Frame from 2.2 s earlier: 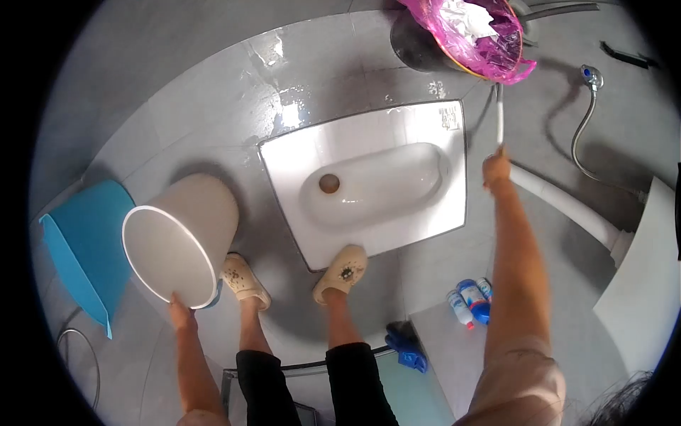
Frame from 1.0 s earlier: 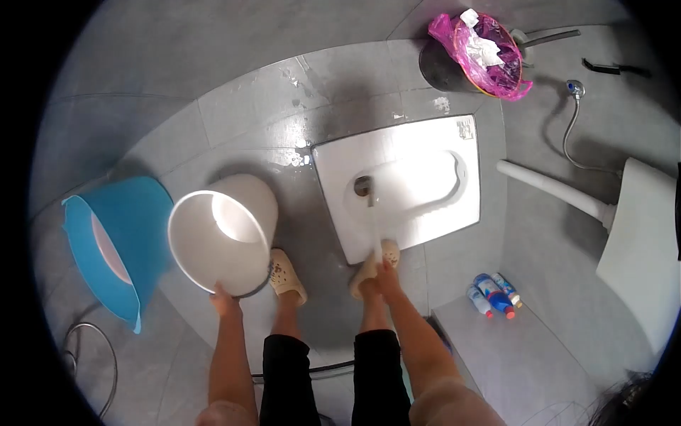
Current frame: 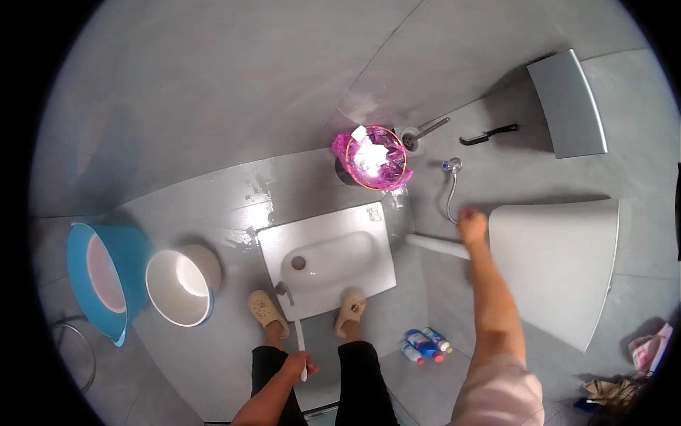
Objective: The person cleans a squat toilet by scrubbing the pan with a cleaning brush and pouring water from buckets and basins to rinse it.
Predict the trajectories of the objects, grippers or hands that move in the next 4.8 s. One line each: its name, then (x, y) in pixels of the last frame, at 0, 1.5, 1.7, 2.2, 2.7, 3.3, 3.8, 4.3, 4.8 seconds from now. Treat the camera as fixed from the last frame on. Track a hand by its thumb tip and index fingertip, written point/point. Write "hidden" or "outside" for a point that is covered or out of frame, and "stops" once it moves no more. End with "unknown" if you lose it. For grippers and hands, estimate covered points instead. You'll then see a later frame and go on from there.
long white toilet brush: (297, 327) (335, 322) (335, 319) (341, 302) (342, 293) stops
small black crevice brush: (488, 134) (486, 131) (458, 179) (413, 258) (420, 267) (423, 264) (417, 235) (420, 262) (417, 236)
left hand: (307, 354)/(311, 358) (343, 349)/(348, 355) (344, 345)/(349, 351) (347, 327)/(350, 331) (347, 317)/(351, 322) (347, 317)/(350, 321) stops
right hand: (459, 212)/(457, 214) (502, 122)/(498, 127) (473, 172)/(471, 176) (424, 254)/(421, 254) (418, 278)/(419, 277) (419, 269)/(422, 273) (421, 254)/(420, 253) (420, 260)/(421, 264) (419, 253)/(417, 258)

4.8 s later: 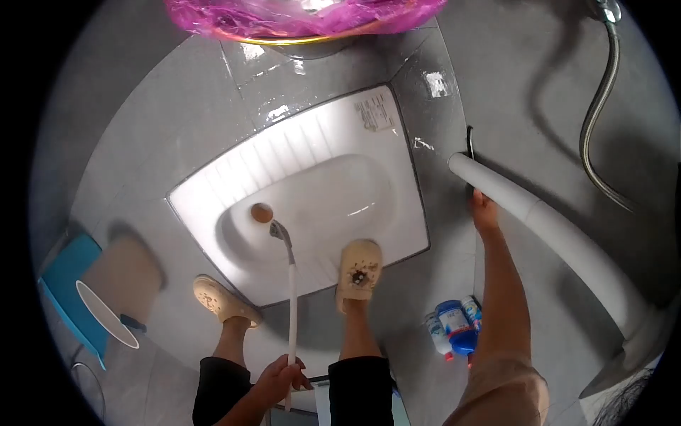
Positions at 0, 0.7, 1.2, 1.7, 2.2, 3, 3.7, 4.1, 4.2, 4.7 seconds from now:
long white toilet brush: (293, 306) (284, 306) (274, 305) (260, 304) (260, 312) (275, 311) (280, 312) stops
small black crevice brush: (471, 154) (447, 165) (447, 103) (454, 144) (439, 138) (433, 174) (453, 211) (451, 176) (456, 199) (450, 197)
left hand: (294, 367)/(301, 370) (282, 366)/(292, 370) (276, 370)/(284, 374) (263, 373)/(272, 376) (263, 370)/(271, 376) (276, 370)/(283, 375) (277, 366)/(283, 373) stops
right hand: (476, 198)/(472, 204) (428, 176)/(417, 185) (430, 146)/(425, 157) (439, 154)/(433, 175) (426, 146)/(418, 161) (424, 181)/(415, 201) (450, 235)/(454, 248) (452, 212)/(461, 219) (457, 225)/(465, 226) (443, 221)/(434, 226)

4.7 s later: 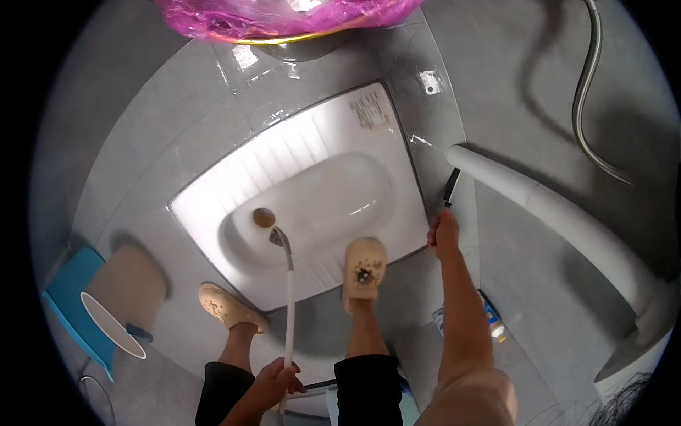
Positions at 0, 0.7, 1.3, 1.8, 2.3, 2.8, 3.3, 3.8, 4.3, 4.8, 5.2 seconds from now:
long white toilet brush: (291, 310) (292, 307) (292, 311) (278, 311) (274, 309) (274, 305) stops
small black crevice brush: (450, 190) (469, 178) (420, 180) (444, 160) (434, 148) (458, 141) (445, 135) (440, 141) (441, 119) (452, 138) (446, 116)
left hand: (292, 367)/(297, 373) (297, 366)/(302, 371) (295, 367)/(300, 372) (281, 370)/(289, 375) (276, 367)/(283, 372) (276, 364)/(281, 368) (276, 361)/(281, 366) (274, 364)/(280, 369) (270, 361)/(277, 369) (268, 366)/(277, 371) (273, 368)/(280, 373)
right hand: (445, 214)/(436, 220) (464, 200)/(460, 211) (415, 193)/(401, 200) (422, 188)/(410, 199) (415, 143)/(409, 143) (429, 121)/(419, 114) (420, 127)/(410, 119) (420, 178)/(420, 183) (419, 164)/(419, 168) (433, 161)/(438, 166) (410, 156)/(417, 154)

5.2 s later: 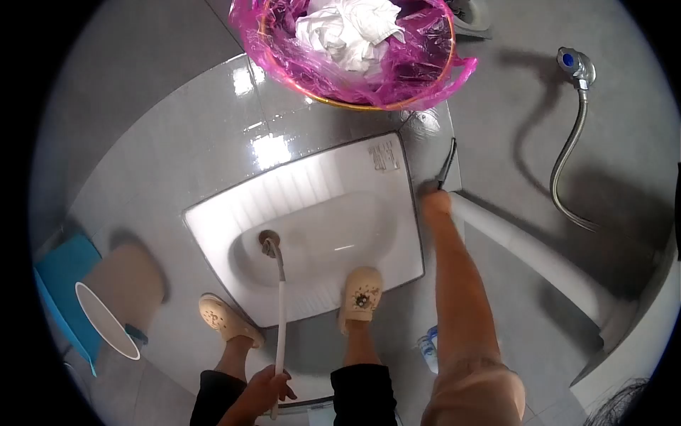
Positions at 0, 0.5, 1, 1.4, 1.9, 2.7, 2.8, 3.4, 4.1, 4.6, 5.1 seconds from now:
long white toilet brush: (282, 321) (281, 322) (285, 321) (283, 318) (284, 317) (301, 335) (307, 340) (295, 356) (286, 383) (283, 389) (288, 388)
small black crevice brush: (447, 165) (415, 216) (464, 234) (482, 199) (482, 203) (449, 293) (438, 258) (642, 82) (628, 46) hidden hidden
left hand: (283, 376)/(288, 382) (283, 380)/(287, 384) (285, 377)/(289, 383) (286, 375)/(289, 380) (285, 373)/(288, 377) (301, 386)/(302, 391) (306, 389)/(307, 394) (301, 396)/(302, 399) (302, 424)/(305, 425) outside outside
right hand: (412, 197)/(417, 196) (405, 238)/(402, 244) (464, 239)/(468, 239) (471, 232)/(471, 239) (479, 235)/(479, 242) (447, 297)/(453, 294) (454, 293)/(460, 285) unknown

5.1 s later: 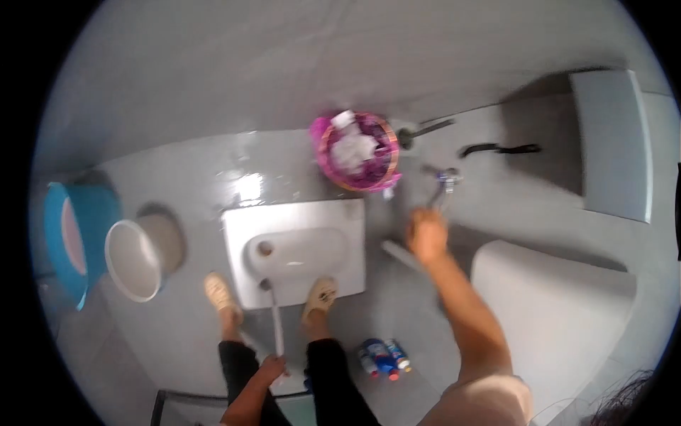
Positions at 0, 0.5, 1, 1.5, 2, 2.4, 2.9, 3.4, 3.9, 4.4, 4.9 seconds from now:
white bucket with blue handle: (144, 257) (144, 257) (144, 257) (144, 257) (144, 257) (138, 270) (136, 333) (111, 335) stops
long white toilet brush: (278, 326) (265, 318) (289, 268) (252, 287) (282, 326) (243, 328) (213, 309) (208, 309) (214, 314) (210, 307) (221, 315)
pink plastic basin: hidden (74, 240) (74, 240) (74, 240) (74, 240) (74, 240) (74, 240) (74, 240) (85, 231) (64, 245) (86, 245)
left hand: (283, 358)/(284, 364) (271, 361)/(266, 352) (214, 380)/(211, 367) (221, 380)/(216, 369) (151, 310)/(152, 314) (135, 305)/(137, 304) (150, 358)/(152, 356) (68, 285)/(74, 284) (84, 267)/(89, 270) (60, 269)/(54, 266) (85, 265)/(88, 269)
right hand: (411, 228)/(412, 218) (271, 340)/(266, 342) (278, 288)/(277, 290) (253, 317)/(259, 308) (288, 352)/(291, 345) (245, 360)/(252, 350) (216, 343)/(226, 334) (211, 343)/(221, 335) (212, 348)/(223, 340) (213, 345)/(223, 336) (223, 349)/(235, 341)

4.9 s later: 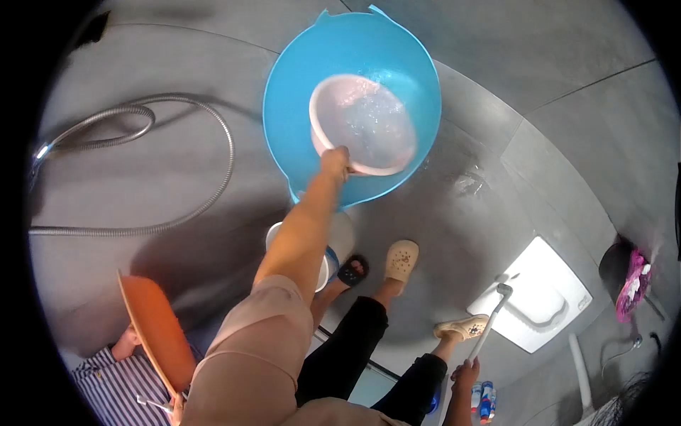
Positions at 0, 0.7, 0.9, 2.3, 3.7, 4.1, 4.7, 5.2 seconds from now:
long white toilet brush: (486, 330) (513, 349) (525, 359) (519, 366) (536, 339) (523, 336) (520, 309) (507, 315)
pink plastic basin: (363, 126) (342, 135) (355, 183) (490, 343) (538, 332) (551, 338) (509, 330) (394, 336)
left hand: (346, 150)/(338, 153) (333, 211)/(335, 205) (345, 288)/(346, 277) (443, 362)/(444, 349) (528, 349)/(528, 346) (524, 367)/(525, 367) (474, 352)/(474, 351) (320, 368)/(321, 353)
right hand: (467, 361)/(476, 356) (496, 378)/(505, 370) (507, 387)/(516, 377) (504, 385)/(508, 379) (520, 349)/(521, 348) (510, 346)/(512, 344) (497, 337)/(501, 329) (499, 343)/(508, 334)

